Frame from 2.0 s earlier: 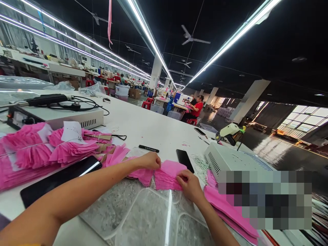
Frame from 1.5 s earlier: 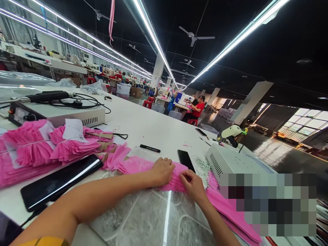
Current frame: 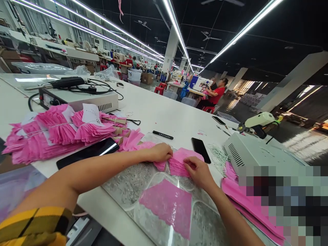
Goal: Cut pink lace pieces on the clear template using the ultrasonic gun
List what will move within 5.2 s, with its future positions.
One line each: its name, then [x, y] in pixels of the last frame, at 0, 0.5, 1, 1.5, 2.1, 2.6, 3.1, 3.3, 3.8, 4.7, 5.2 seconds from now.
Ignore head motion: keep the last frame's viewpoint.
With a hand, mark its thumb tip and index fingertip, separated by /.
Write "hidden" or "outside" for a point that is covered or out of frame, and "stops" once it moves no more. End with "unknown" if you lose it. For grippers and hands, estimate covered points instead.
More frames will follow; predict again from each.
pink scalloped lace piece: [183, 159] [184, 158] [180, 160] [185, 161] [222, 157] outside outside [222, 245] [226, 244] stops
sheer pink mesh piece: hidden hidden hidden hidden hidden hidden hidden hidden hidden [248, 195] [254, 206]
left hand: [174, 159]/[173, 156] [174, 158]/[172, 156] [175, 157]/[173, 155] [178, 159]/[177, 156] [210, 166]/[204, 162] outside/[206, 245] outside/[203, 238] outside/[208, 240] [226, 194]/[224, 198] [238, 190]/[232, 185] [236, 204]/[230, 202]
right hand: [186, 164]/[183, 163] [187, 165]/[183, 163] [180, 158]/[179, 158] [185, 147]/[185, 151] [240, 159]/[237, 161] outside outside outside outside/[249, 230] [274, 236]/[261, 218] [266, 231]/[256, 225]

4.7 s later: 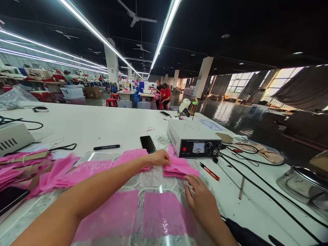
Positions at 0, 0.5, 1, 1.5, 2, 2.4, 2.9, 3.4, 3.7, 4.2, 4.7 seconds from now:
sheer pink mesh piece: [179, 165] [177, 171] [166, 214] [163, 209] [160, 210] [161, 209] [159, 208] [161, 213] [163, 214] stops
left hand: [172, 165]/[170, 164] [167, 178]/[164, 178] [153, 221]/[153, 227] [154, 222]/[154, 226] [142, 242]/[149, 232] [146, 242]/[149, 232] [148, 226]/[145, 234] [144, 223]/[148, 226] [145, 223]/[148, 226] [145, 218]/[145, 222] [146, 230]/[151, 235]
right hand: [188, 184]/[183, 177] [185, 184]/[182, 184] [187, 226]/[177, 225] [160, 230]/[155, 234] [162, 226]/[157, 231] [163, 226]/[158, 230] [163, 225]/[159, 232] [175, 222]/[167, 222] [181, 221]/[176, 220] [178, 216]/[174, 218] [179, 212]/[176, 208]

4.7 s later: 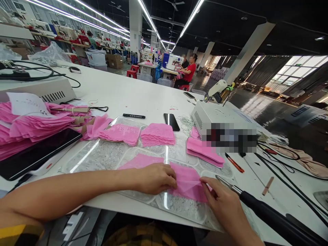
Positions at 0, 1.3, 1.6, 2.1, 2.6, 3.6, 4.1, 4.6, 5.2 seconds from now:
sheer pink mesh piece: [188, 182] [189, 185] [188, 189] [188, 187] [180, 189] stops
sheer pink mesh piece: hidden [188, 182] [186, 185] [188, 182] [179, 171] [144, 152] [135, 174] [142, 169] [134, 165]
left hand: [170, 187]/[174, 192] [172, 181]/[176, 186] [193, 188]/[191, 173] [182, 168]/[184, 173] [176, 159]/[171, 157] [140, 147]/[145, 144] [118, 175]/[125, 179] [148, 154]/[152, 158] [145, 149]/[148, 153]
right hand: [203, 183]/[198, 180] [206, 177]/[200, 175] [196, 174]/[189, 172] [206, 190]/[201, 189] [185, 176]/[187, 172] [160, 147]/[161, 148] [166, 167]/[163, 171] [150, 160]/[149, 168] [145, 166]/[151, 156]

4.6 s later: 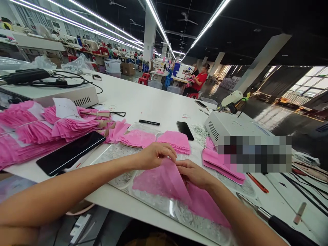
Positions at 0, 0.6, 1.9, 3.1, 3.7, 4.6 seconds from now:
sheer pink mesh piece: [206, 204] [206, 204] [206, 204] [206, 195] [212, 197] [209, 198]
sheer pink mesh piece: [172, 178] [164, 173] [161, 185] [177, 177] stops
left hand: [171, 162]/[175, 166] [168, 156]/[170, 160] [151, 175]/[155, 177] [167, 174]/[172, 177] [198, 198]/[201, 204] [191, 197]/[211, 198]
right hand: [171, 168]/[169, 176] [168, 173]/[172, 164] [179, 176]/[177, 178] [215, 188]/[210, 190] [246, 227]/[237, 214] [242, 212]/[242, 216]

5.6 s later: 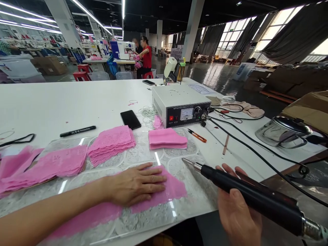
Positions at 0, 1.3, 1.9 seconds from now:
black ultrasonic gun: [249, 194] [262, 203] [244, 193]
left hand: [152, 198]/[169, 190] [152, 199]/[167, 191] [146, 196]/[160, 186]
right hand: [229, 185]/[234, 170] [259, 192]/[246, 189] [245, 186]/[236, 178]

